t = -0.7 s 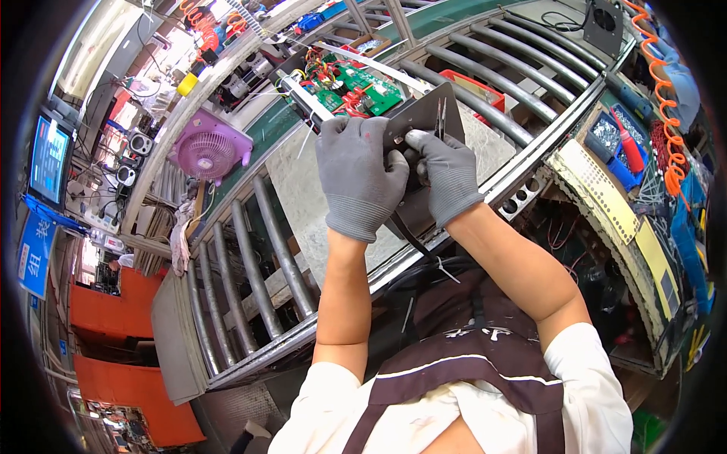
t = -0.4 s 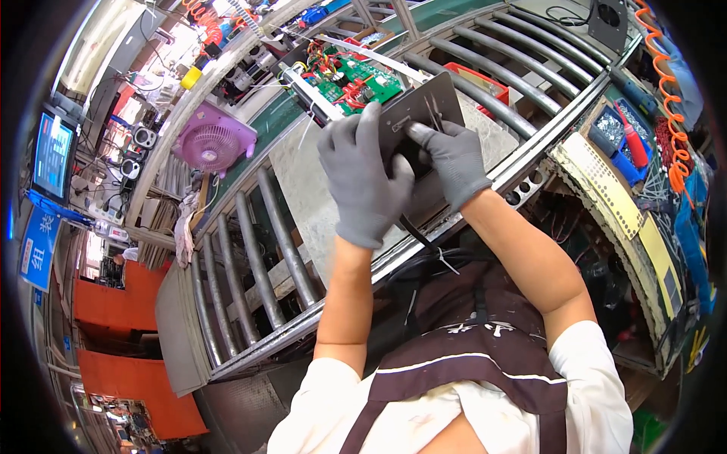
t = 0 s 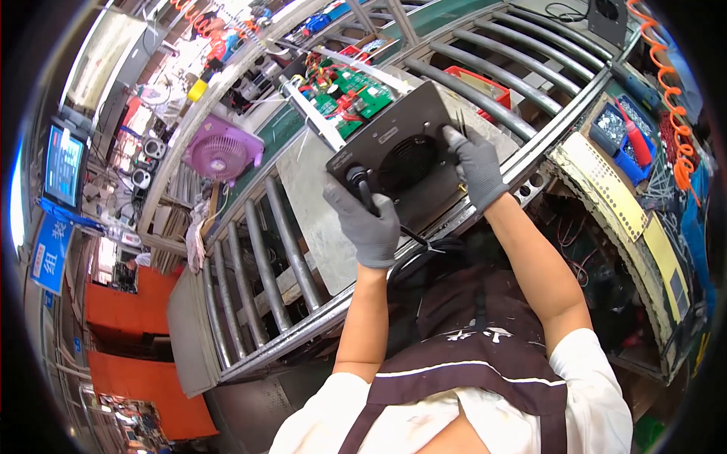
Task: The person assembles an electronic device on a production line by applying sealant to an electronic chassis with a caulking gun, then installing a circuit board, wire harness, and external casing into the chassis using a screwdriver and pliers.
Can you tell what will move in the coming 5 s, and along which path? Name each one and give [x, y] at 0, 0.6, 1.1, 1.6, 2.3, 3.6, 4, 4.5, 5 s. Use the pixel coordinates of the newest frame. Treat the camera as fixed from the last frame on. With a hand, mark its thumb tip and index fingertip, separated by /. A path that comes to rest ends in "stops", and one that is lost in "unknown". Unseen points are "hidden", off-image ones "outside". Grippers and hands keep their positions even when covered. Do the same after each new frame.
black electronic chassis with fan and power cord: [381, 136] [389, 154] [404, 138] stops
black-handled cutting pliers: [460, 125] [694, 332] [694, 332] hidden hidden hidden hidden hidden hidden
gray rectangular label sticker: hidden [687, 304] [687, 304] hidden hidden [471, 189] [442, 201] [443, 197] [442, 191]
left hand: [376, 196]/[325, 174] [448, 197]/[421, 186] [666, 306]/[679, 296] [670, 311]/[671, 299] [669, 211]/[666, 211] [393, 253]/[390, 244] [436, 212]/[432, 212] [432, 204]/[432, 212] [428, 197]/[431, 210]
right hand: [449, 126]/[447, 126] [654, 265]/[657, 254] [679, 321]/[679, 318] [677, 314]/[677, 310] [680, 310]/[679, 305] [489, 179]/[482, 181] [453, 193]/[451, 188] [456, 186]/[458, 177] [457, 179]/[459, 174]

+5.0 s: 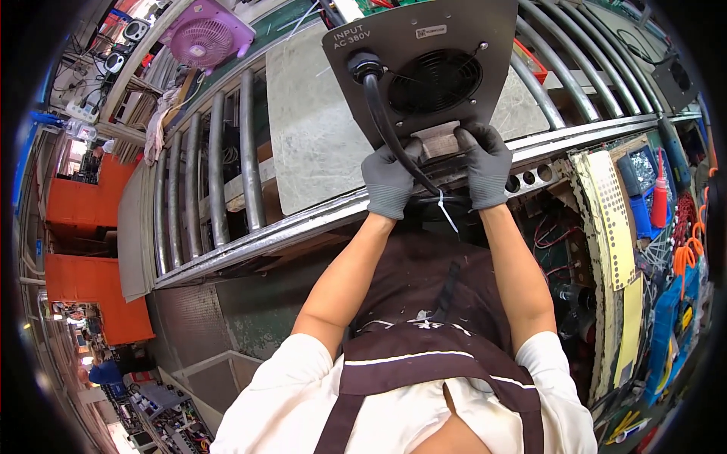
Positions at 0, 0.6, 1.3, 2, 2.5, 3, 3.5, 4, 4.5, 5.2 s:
black electronic chassis with fan and power cord: [418, 62] [418, 62] [418, 62] [418, 62] [425, 65] [428, 67] [414, 60] [377, 64] [324, 68] [338, 64]
left hand: [418, 140]/[416, 155] [418, 138]/[413, 155] [365, 171]/[356, 188] [348, 180]/[337, 180] [401, 142]/[378, 126] [347, 166]/[349, 155] [336, 111]/[394, 116] [297, 69]/[353, 89] [197, 95]/[207, 101] [189, 66]/[200, 79]
right hand: [459, 132]/[464, 127] [459, 129]/[463, 125] [464, 138]/[471, 134] [433, 177]/[425, 172] [471, 134]/[466, 129] [527, 104]/[519, 98] [501, 65]/[486, 61] [476, 76]/[462, 79] [312, 224]/[319, 163] [490, 36]/[497, 21]

